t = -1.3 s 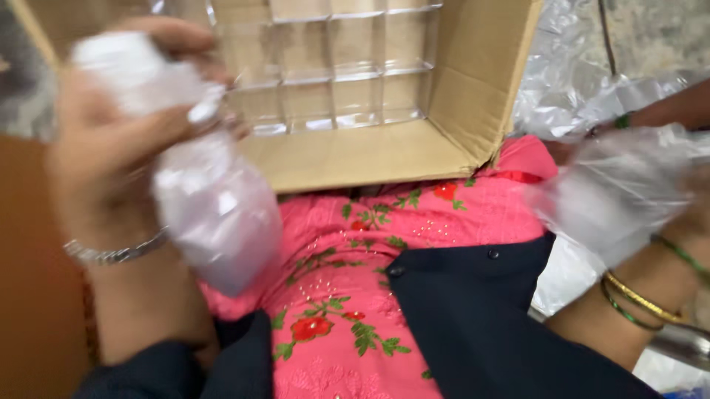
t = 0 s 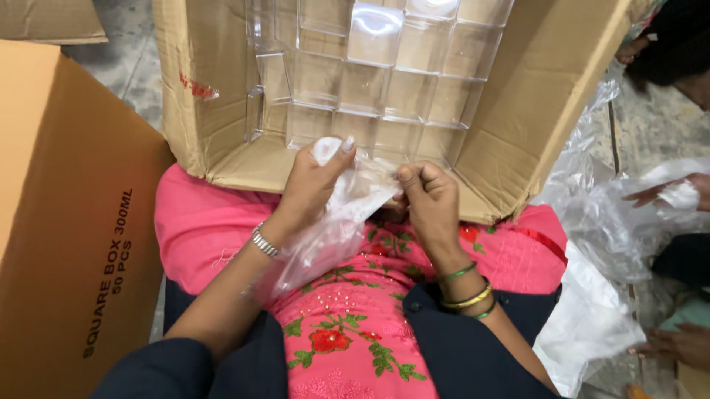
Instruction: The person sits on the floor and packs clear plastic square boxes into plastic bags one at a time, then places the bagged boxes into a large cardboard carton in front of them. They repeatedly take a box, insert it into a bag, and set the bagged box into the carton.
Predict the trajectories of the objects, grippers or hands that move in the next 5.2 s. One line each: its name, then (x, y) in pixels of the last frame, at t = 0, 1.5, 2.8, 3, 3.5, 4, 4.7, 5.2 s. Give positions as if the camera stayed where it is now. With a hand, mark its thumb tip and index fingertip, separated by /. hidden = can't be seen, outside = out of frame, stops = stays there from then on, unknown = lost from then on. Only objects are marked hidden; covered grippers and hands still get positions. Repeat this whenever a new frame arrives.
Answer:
bunch of white plastic bags: (319, 227) (288, 195) (298, 225) (313, 207) (357, 210) (335, 236) (320, 234) (301, 221)
clear plastic bag: (366, 194) (308, 60) (470, 210) (624, 214) (630, 217) stops
clear square plastic box: hidden (309, 85) (490, 221) (598, 218) hidden hidden hidden hidden
clear plastic bag: hidden hidden hidden hidden hidden (391, 211) (390, 187) (335, 174)
left hand: (354, 152)/(356, 161) (292, 95)/(289, 92) (368, 169)/(360, 165) (342, 150)/(341, 119) (391, 164)/(391, 136) (371, 171)/(362, 162) (343, 178)/(350, 176) (308, 133)/(297, 122)
right hand: (406, 165)/(399, 168) (341, 97)/(333, 80) (531, 205)/(510, 182) (622, 233)/(614, 226) (490, 193)/(492, 188) (399, 175)/(403, 172) (454, 150)/(447, 150) (335, 123)/(320, 108)

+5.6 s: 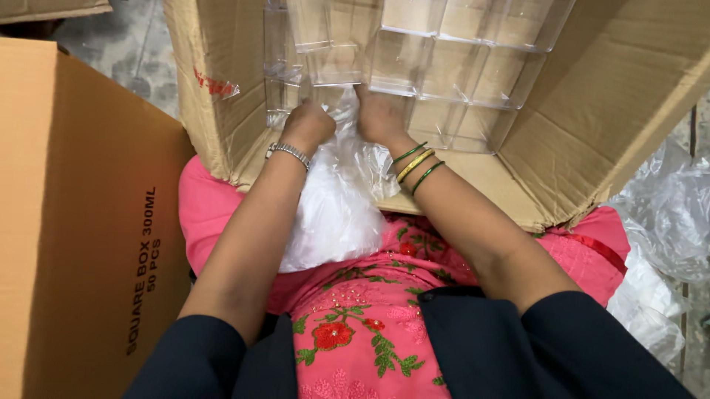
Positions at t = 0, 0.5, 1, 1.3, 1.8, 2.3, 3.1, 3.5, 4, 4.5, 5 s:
bunch of white plastic bags: (327, 205) (329, 202) (349, 234) (370, 258) (376, 253) (393, 236) (381, 253) (374, 256) (372, 207) (367, 197) (375, 207)
clear plastic bag: (361, 150) (344, 121) (400, 191) (418, 220) (492, 259) (677, 217) (709, 197) stops
clear square plastic box: (342, 109) (343, 108) (418, 160) (458, 204) (514, 274) (658, 233) hidden hidden hidden hidden hidden
clear plastic bag: hidden hidden hidden hidden hidden hidden (430, 236) (445, 218) (404, 125) (403, 137) (383, 95)
left hand: (327, 119)/(315, 109) (317, 88)/(309, 87) (378, 132)/(381, 133) (436, 149)/(423, 177) (447, 169)/(437, 168) (423, 158)/(435, 116) (420, 197)/(413, 181) (417, 168)/(414, 174) (375, 118)/(372, 116) (364, 105)/(361, 104) (378, 108)/(371, 94)
right hand: (365, 105)/(355, 73) (377, 89)/(367, 73) (455, 128)/(451, 118) (470, 184)/(450, 162) (535, 247)/(516, 241) (686, 244)/(690, 235) (464, 193)/(464, 190) (510, 148)/(482, 155) (427, 96)/(421, 101) (384, 105)/(389, 93) (411, 109)/(416, 101)

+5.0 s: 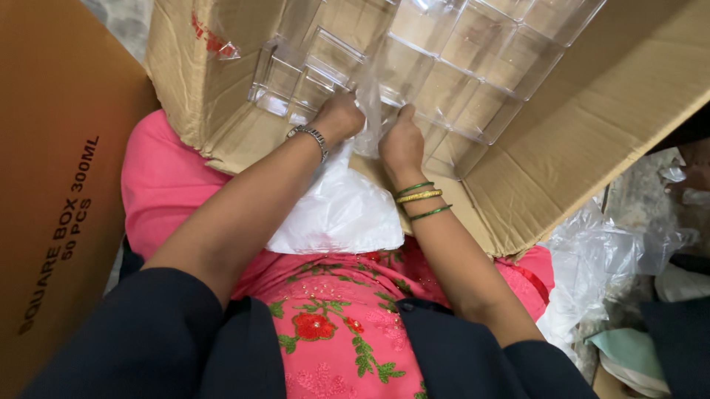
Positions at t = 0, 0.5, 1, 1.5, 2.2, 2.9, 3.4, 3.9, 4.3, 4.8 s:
bunch of white plastic bags: (338, 208) (321, 205) (312, 203) (306, 204) (305, 192) (312, 243) (350, 298) (356, 306) (356, 294) (357, 290)
clear plastic bag: (369, 100) (357, 114) (371, 99) (359, 99) (346, 63) (333, 157) (376, 252) (417, 314) (533, 324) (550, 282)
clear square plastic box: hidden hidden (357, 122) (348, 119) (348, 105) (412, 193) (445, 278) (449, 356) (551, 339) (538, 300)
left hand: (362, 112)/(358, 96) (349, 111)/(347, 97) (345, 110)/(339, 110) (335, 102)/(326, 106) (322, 73)/(316, 76) (356, 138)/(356, 136) (435, 228)/(440, 223) (449, 236)/(440, 234) (408, 237)/(417, 222) (405, 240)/(412, 228)
right hand: (394, 121)/(400, 115) (375, 127)/(374, 128) (373, 132)/(372, 134) (362, 124)/(360, 125) (391, 109)/(394, 104) (478, 212)/(474, 211) (507, 284)/(505, 281) (512, 334)/(490, 283) (559, 344)/(567, 352) (561, 312)/(550, 314)

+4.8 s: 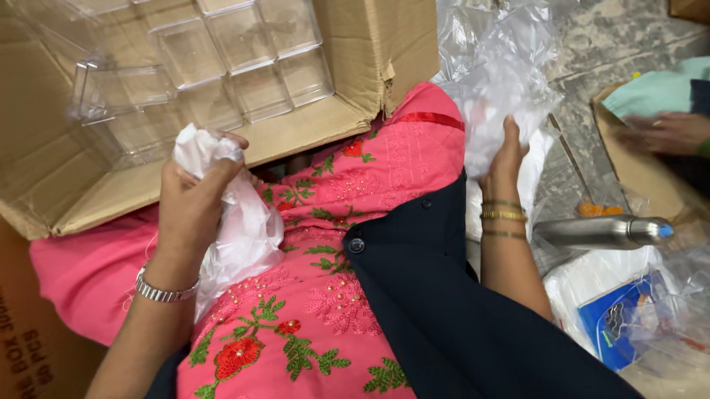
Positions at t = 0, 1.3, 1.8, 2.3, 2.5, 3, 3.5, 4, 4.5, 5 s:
bunch of white plastic bags: (235, 227) (215, 230) (199, 230) (203, 166) (250, 180) (247, 186) (255, 186) (241, 172) (242, 207) (246, 230)
clear plastic bag: (499, 105) (503, 36) stops
clear plastic bag: hidden (258, 184) (254, 171) (247, 95) (256, 67) (227, 96) (229, 95) (215, 78) (281, 128) (314, 170)
clear square plastic box: hidden hidden hidden hidden (191, 41) (190, 43) (203, 52) (198, 60) (270, 103) (307, 145)
left hand: (237, 159)/(239, 146) (214, 159)/(201, 150) (192, 149)/(191, 142) (159, 62)/(179, 66) (208, 87)/(208, 95) (178, 94)/(181, 109) (194, 91)/(190, 92) (165, 71)/(180, 75) (226, 95)/(235, 101) (244, 125)/(257, 124)
right hand: (506, 119)/(516, 131) (258, 140)/(261, 130) (272, 104)/(265, 125) outside (233, 6)/outside (212, 46)/(190, 21) (231, 50)/(206, 32) (229, 29)/(212, 10) (297, 73)/(271, 64) (335, 107)/(313, 80)

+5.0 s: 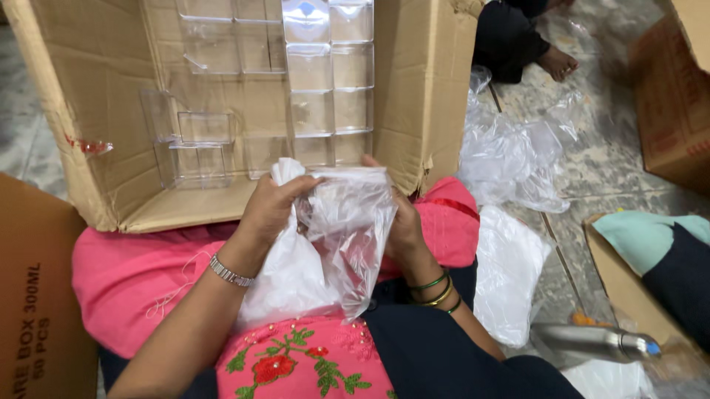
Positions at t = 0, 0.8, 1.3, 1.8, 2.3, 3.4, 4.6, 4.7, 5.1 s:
bunch of white plastic bags: (283, 266) (291, 274) (276, 231) (278, 238) (254, 260) (266, 244) (252, 232) (249, 226) (261, 239)
clear plastic bag: (353, 227) (379, 280) (519, 162) (513, 156) stops
clear square plastic box: (355, 205) (391, 270) (516, 171) hidden hidden hidden hidden hidden hidden
clear plastic bag: hidden hidden hidden hidden (288, 226) (306, 212) (263, 166) (258, 154) (306, 167)
clear square plastic box: (266, 155) (266, 155) (266, 155) (266, 155) (266, 155) (266, 155) (261, 153) (259, 143) (308, 160)
left hand: (309, 178)/(317, 180) (339, 192)/(326, 204) (287, 157)/(277, 137) (285, 167)/(267, 148) (254, 181)/(242, 171) (251, 173)/(265, 172) (245, 144)/(242, 149) (229, 129)/(230, 136) (264, 147)/(266, 148)
right hand: (386, 181)/(371, 157) (397, 246)/(352, 241) (540, 179)/(528, 158) (509, 168)/(527, 164) (306, 184)/(306, 178) (327, 138)/(312, 149) (283, 146)/(279, 132) (291, 138)/(283, 121) (331, 140)/(312, 124)

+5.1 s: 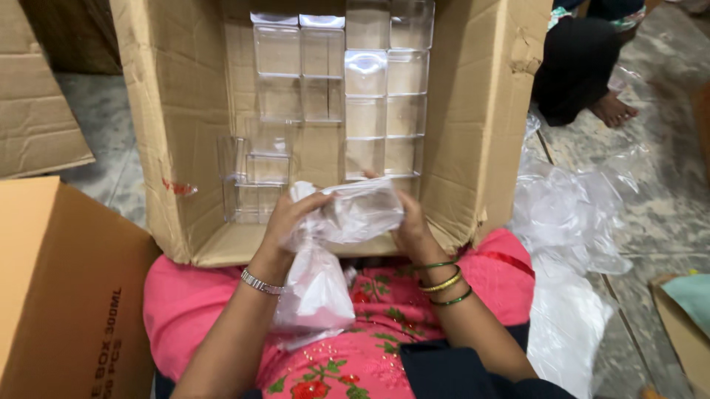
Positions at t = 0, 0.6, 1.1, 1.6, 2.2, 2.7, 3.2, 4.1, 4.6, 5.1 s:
bunch of white plastic bags: (314, 283) (317, 315) (307, 299) (305, 287) (333, 253) (337, 253) (324, 255) (350, 246) stops
clear plastic bag: (357, 211) (390, 304) (569, 232) (569, 209) stops
clear square plastic box: (366, 208) (405, 307) (570, 251) hidden hidden hidden hidden hidden hidden hidden
group of clear square plastic boxes: (383, 172) (383, 172) (383, 172) (383, 172) (383, 174) (379, 174) (353, 178) (350, 168) stops
clear plastic bag: hidden hidden hidden hidden hidden hidden hidden (374, 196) (391, 199) (377, 193)
left hand: (325, 193)/(325, 194) (381, 234)/(372, 247) (324, 235)/(320, 209) (309, 214)/(307, 199) (334, 174)/(334, 170) (345, 185)/(346, 160) (321, 177)/(316, 163) (357, 177)/(350, 169) (358, 160)/(372, 166) (355, 155)/(345, 149)
right hand: (388, 189)/(370, 172) (431, 277)/(393, 267) (594, 276)/(591, 262) (503, 187)/(517, 167) (398, 170)/(429, 155) (394, 181)/(416, 158) (381, 183)/(397, 159) (395, 167)/(393, 168) (430, 137)/(421, 143) (385, 163)/(390, 155)

